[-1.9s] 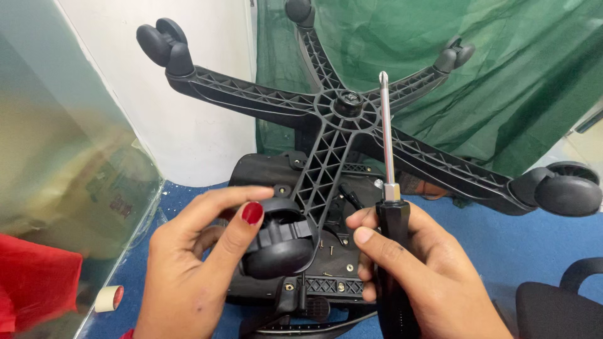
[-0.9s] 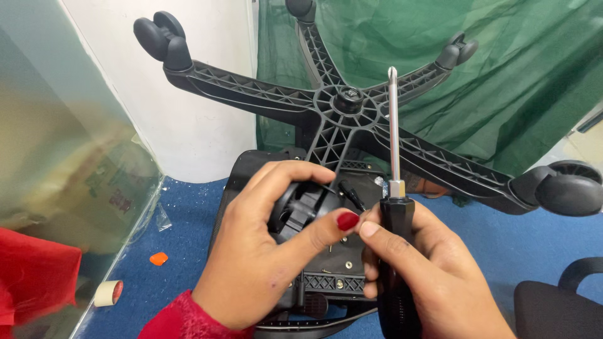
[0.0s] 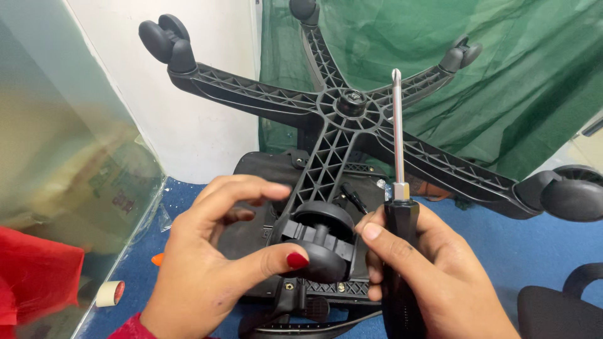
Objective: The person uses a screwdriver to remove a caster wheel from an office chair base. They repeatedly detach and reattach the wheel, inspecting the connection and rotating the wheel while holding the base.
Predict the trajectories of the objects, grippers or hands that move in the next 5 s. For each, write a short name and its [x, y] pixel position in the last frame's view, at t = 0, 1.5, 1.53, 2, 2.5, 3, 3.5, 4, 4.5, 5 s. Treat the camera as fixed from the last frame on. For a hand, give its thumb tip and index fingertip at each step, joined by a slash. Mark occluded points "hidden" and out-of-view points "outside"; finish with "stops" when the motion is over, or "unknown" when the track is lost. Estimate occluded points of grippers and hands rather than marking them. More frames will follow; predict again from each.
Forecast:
black-handled Phillips screwdriver: [401, 209] [409, 210] [409, 210] [405, 209] [404, 211] [397, 207] [397, 207] [403, 205] [397, 198] [408, 191]
black twin caster wheel: [318, 241] [291, 203] [291, 204] [293, 249] [291, 205] [280, 231] [316, 243] [298, 201] [296, 238] [314, 227]
left hand: [296, 256]/[280, 196] [338, 214]/[303, 153] [339, 218]/[307, 159] [275, 251]/[269, 216] [342, 223]/[305, 157] [278, 242]/[266, 193] [314, 267]/[282, 177] [351, 200]/[314, 157] [270, 212]/[280, 200] [327, 257]/[265, 164]
right hand: [374, 233]/[367, 232] [382, 235]/[373, 228] [382, 235]/[372, 228] [377, 236]/[372, 229] [375, 238]/[370, 231] [371, 235]/[365, 229] [371, 236]/[362, 230] [379, 234]/[370, 226] [373, 222]/[363, 216] [382, 212]/[374, 203]

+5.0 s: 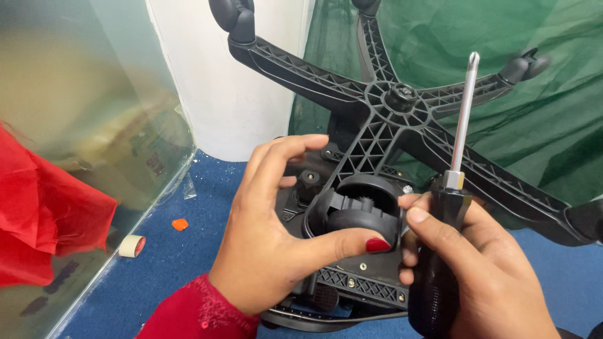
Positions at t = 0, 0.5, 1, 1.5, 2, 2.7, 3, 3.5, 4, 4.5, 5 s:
black-handled Phillips screwdriver: [451, 198] [444, 207] [385, 171] [359, 164] [370, 162] [373, 182] [405, 188] [408, 191] [428, 196] [482, 221] [575, 235]
black twin caster wheel: [358, 211] [341, 183] [321, 209] [333, 228] [301, 186] [292, 198] [339, 217] [365, 205] [380, 204] [430, 233] [486, 247]
black five-arm chair base: [398, 104] [398, 104] [398, 104] [398, 104] [398, 104] [398, 104] [398, 104] [411, 112] [416, 108] [418, 109] [423, 108]
left hand: [367, 243]/[320, 142] [397, 206]/[345, 143] [300, 176]/[280, 165] [312, 204]/[316, 163] [339, 188]/[269, 116] [249, 216]/[246, 182] [312, 244]/[280, 205] [318, 179]/[337, 185] [330, 191]/[359, 191] [368, 218]/[367, 205] [412, 233]/[433, 228]
right hand: [420, 214]/[411, 204] [422, 214]/[406, 211] [378, 184]/[364, 176] [358, 169]/[338, 178] [361, 177]/[350, 171] [364, 203]/[354, 194] [385, 214]/[382, 195] [353, 235]/[388, 198] [372, 229]/[405, 199] [447, 234]/[458, 217] [488, 256]/[544, 238]

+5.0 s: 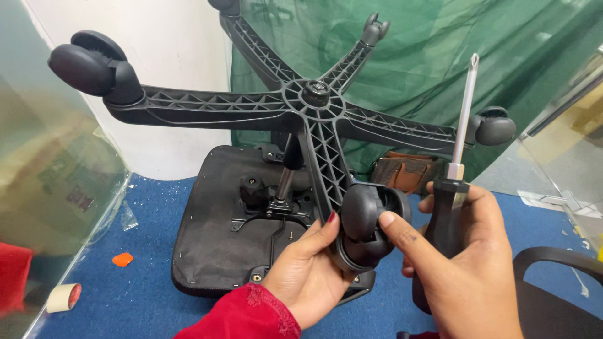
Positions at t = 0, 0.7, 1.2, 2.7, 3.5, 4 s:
black-handled Phillips screwdriver: [451, 190] [465, 195] [478, 191] [343, 220] [336, 273] [330, 231]
black twin caster wheel: [375, 218] [412, 217] [408, 214] [504, 177] [504, 177] hidden
black twin caster wheel: [92, 65] [92, 65] [92, 65] [274, 222] [242, 235] [216, 244]
left hand: [332, 217]/[352, 209] [325, 205]/[286, 188] [153, 110]/[119, 96] [253, 251]/[242, 191] [239, 282]/[251, 194] [175, 213]/[210, 213]
right hand: [391, 224]/[433, 198] [399, 229]/[448, 198] [396, 221]/[471, 196] [343, 218]/[330, 228] [327, 283]/[330, 278] [327, 246]/[338, 228]

